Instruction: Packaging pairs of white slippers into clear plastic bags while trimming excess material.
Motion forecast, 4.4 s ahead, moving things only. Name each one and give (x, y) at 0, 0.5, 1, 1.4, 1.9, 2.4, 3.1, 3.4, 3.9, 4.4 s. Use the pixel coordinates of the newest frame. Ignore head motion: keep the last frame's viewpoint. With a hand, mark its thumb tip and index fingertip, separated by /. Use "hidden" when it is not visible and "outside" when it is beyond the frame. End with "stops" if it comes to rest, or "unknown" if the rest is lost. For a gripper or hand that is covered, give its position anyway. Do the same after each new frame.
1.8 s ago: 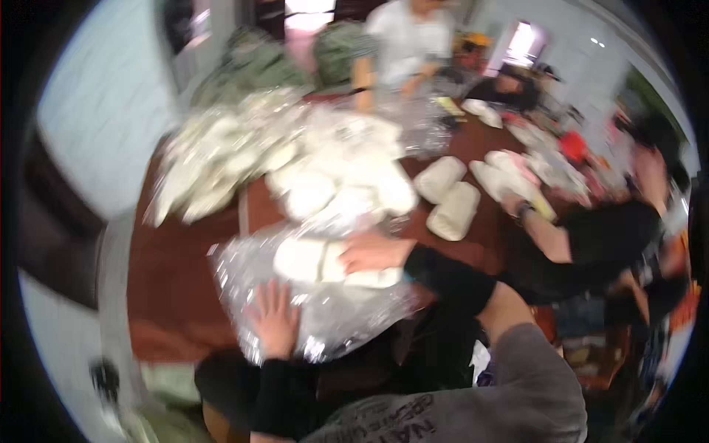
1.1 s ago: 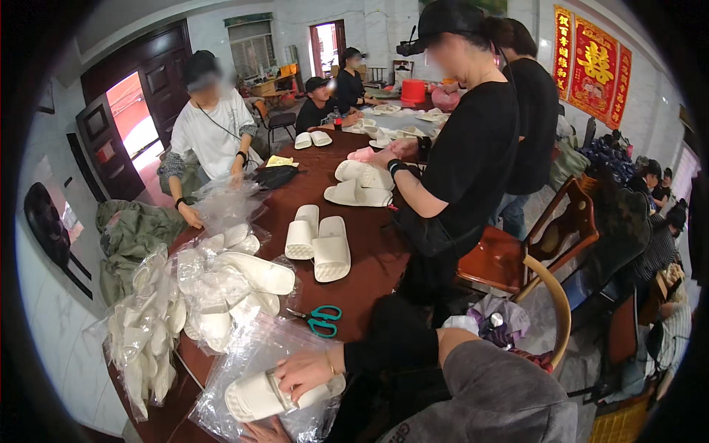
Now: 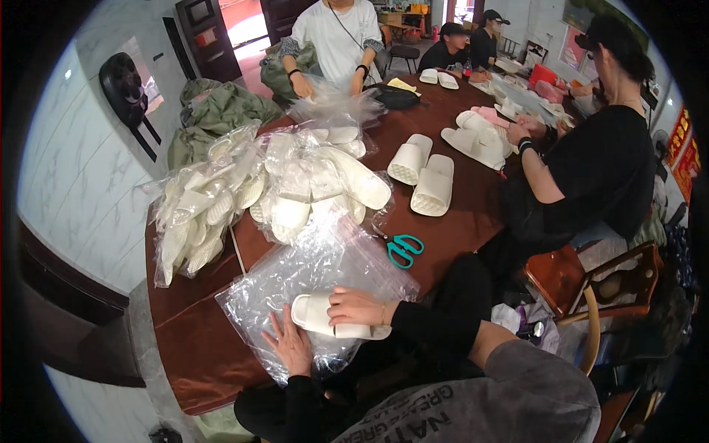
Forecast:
nested pair of white slippers: (338, 316) (350, 268) (434, 179) stops
white slipper: (359, 177) (359, 177) (359, 177) (365, 160) (314, 220) (305, 328) stops
white slipper: hidden hidden hidden (373, 192) (296, 193) (299, 280) stops
clear plastic bag: (357, 183) (357, 183) (357, 183) (364, 170) (313, 208) (318, 298) (328, 293) (327, 297) (319, 298) (327, 297)
right hand: (333, 324)/(339, 317) (362, 266)/(363, 266) (385, 171)/(384, 163) (378, 158)/(381, 149) (367, 247)/(357, 241) (384, 239)/(383, 228) (400, 241)/(389, 244) (384, 266)/(366, 252) (370, 219)/(365, 200) (349, 280)/(336, 275)

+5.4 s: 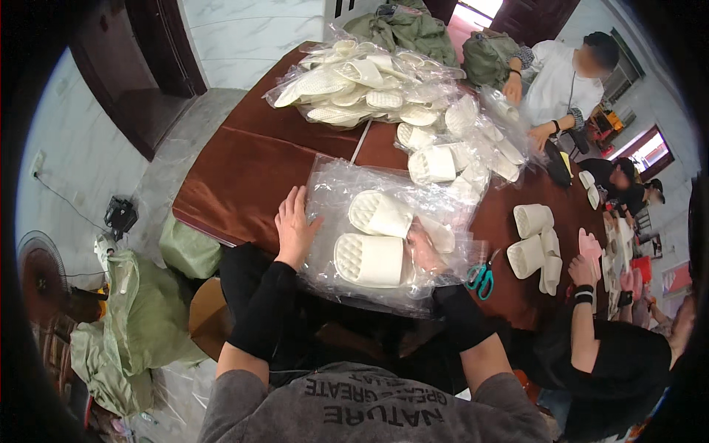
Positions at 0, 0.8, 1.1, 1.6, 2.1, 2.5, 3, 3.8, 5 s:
white slipper: (377, 260) (365, 262) (420, 268) (511, 226) (378, 262) (370, 262) stops
white slipper: (393, 218) (383, 217) (437, 228) (549, 178) (400, 217) stops
teal-handled scissors: (482, 278) (482, 278) (482, 278) (482, 278) (482, 278) (482, 278) (490, 278) (491, 281) (421, 261)
left hand: (322, 222)/(318, 197) (347, 221)/(345, 198) (347, 221)/(347, 197) unknown
right hand: (398, 238)/(389, 225) (385, 240)/(374, 226) (448, 254)/(442, 241) (541, 228)/(546, 207) (409, 241)/(409, 230) (489, 263)/(496, 254) (481, 285)/(496, 271) (478, 285)/(492, 270) (421, 271)/(431, 247)

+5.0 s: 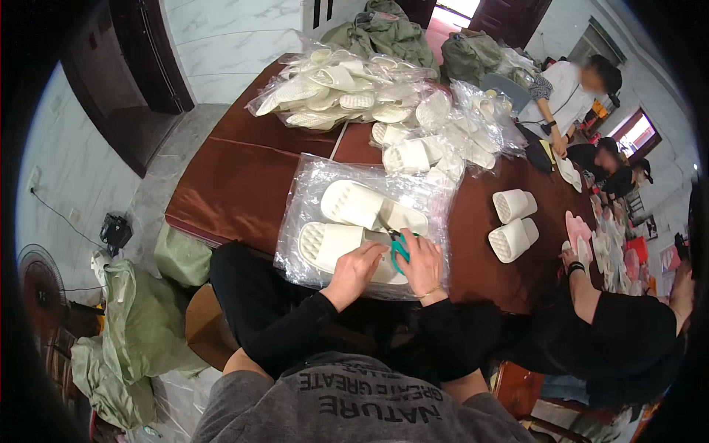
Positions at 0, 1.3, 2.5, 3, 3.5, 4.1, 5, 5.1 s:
white slipper: (341, 248) (341, 248) (374, 214) (487, 185) (542, 229) stops
white slipper: (371, 208) (371, 208) (379, 221) (485, 167) (538, 194) stops
white slipper: (411, 155) (411, 155) (411, 155) (411, 155) (411, 155) (438, 88) (355, 241) (355, 241)
white slipper: hidden hidden hidden hidden (446, 162) (458, 129) (361, 200) (361, 200)
clear plastic bag: hidden hidden (426, 155) (426, 155) (426, 155) (447, 101) (366, 222) (366, 221)
teal-handled scissors: (397, 244) (453, 262) stops
left hand: (380, 257)/(386, 247) (223, 245)/(218, 230) (336, 227)/(334, 201) stops
right hand: (399, 254)/(405, 229) (381, 243)/(381, 240) (381, 230)/(389, 222) (498, 187)/(499, 187) (457, 150)/(465, 137) (488, 76)/(497, 78) (454, 207)/(448, 211) (448, 218)/(439, 216)

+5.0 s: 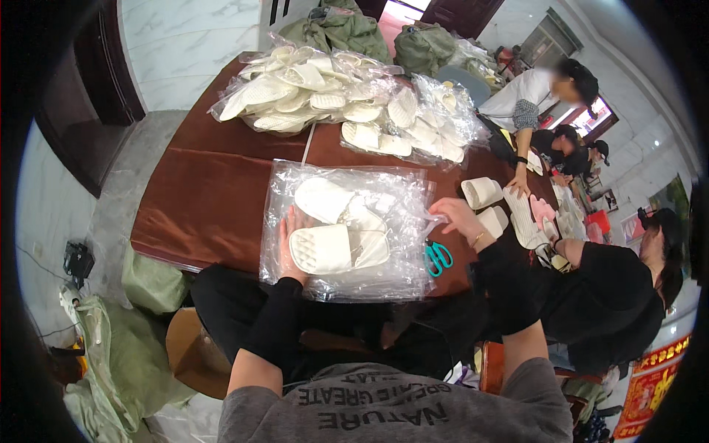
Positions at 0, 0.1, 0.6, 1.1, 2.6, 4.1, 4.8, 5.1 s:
white slipper: (337, 248) (337, 248) (337, 248) (326, 250) (446, 238) (336, 259) stops
white slipper: (338, 206) (338, 206) (338, 206) (332, 203) (457, 207) (350, 219) stops
right hand: (439, 207)/(432, 210) (435, 218)/(425, 216) (458, 222)/(451, 215) (351, 236)/(338, 221) (467, 225)/(467, 213) (435, 260)/(439, 242) (444, 258)/(452, 256) (440, 252)/(451, 237)

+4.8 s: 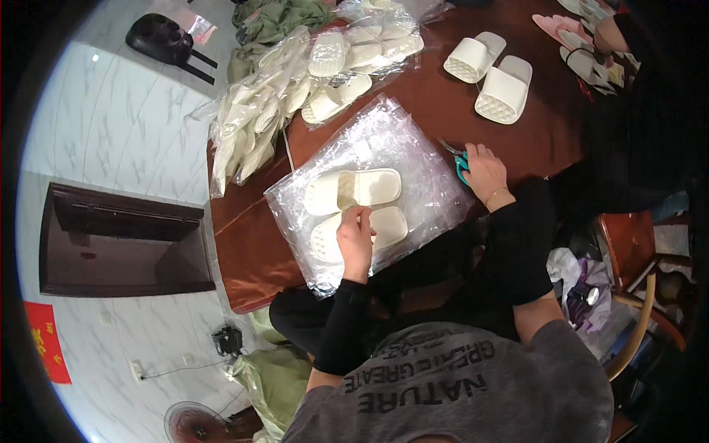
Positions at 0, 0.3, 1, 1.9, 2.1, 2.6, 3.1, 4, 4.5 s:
white slipper: (360, 233) (360, 233) (360, 233) (360, 233) (360, 233) (365, 224) (406, 192) (442, 78) (447, 98)
white slipper: (352, 189) (352, 189) (352, 189) (352, 189) (352, 189) (352, 189) (352, 189) (429, 61) (445, 83)
teal-handled scissors: (460, 162) (428, 162) (388, 193) (462, 149) stops
left hand: (365, 213)/(364, 208) (329, 215)/(337, 213) (318, 224)/(329, 220) (282, 370)/(284, 365) (291, 359)/(290, 357) (304, 230)/(300, 217) (316, 224)/(311, 212) (324, 223)/(306, 209) (332, 224)/(318, 211)
right hand: (465, 162)/(472, 155) (434, 172)/(431, 149) (396, 194)/(393, 181) (447, 141)/(444, 125) (422, 157)/(418, 146) (339, 224)/(341, 200) (395, 201)/(383, 209) (409, 85)/(396, 80) (512, 145)/(504, 134)

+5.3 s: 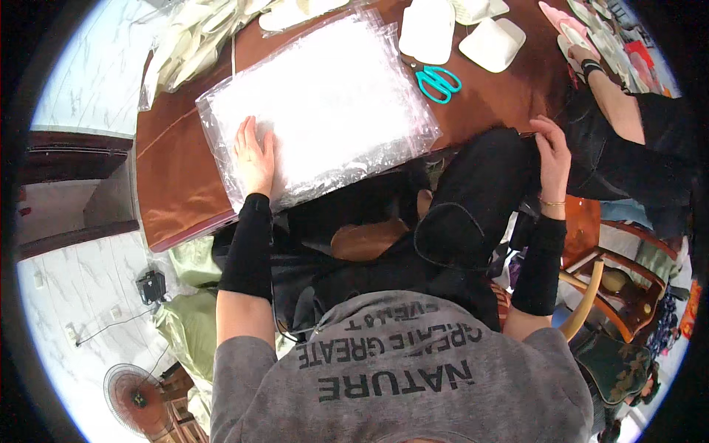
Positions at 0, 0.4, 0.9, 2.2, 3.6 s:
left hand: (269, 134)/(256, 119) (280, 127)/(272, 113) (271, 125)/(267, 115) (267, 109)/(270, 87) (258, 127)/(265, 112)
right hand: (539, 133)/(534, 122) (541, 159)/(540, 148) (521, 196)/(523, 187) (396, 110)/(407, 75) (395, 109)/(400, 69)

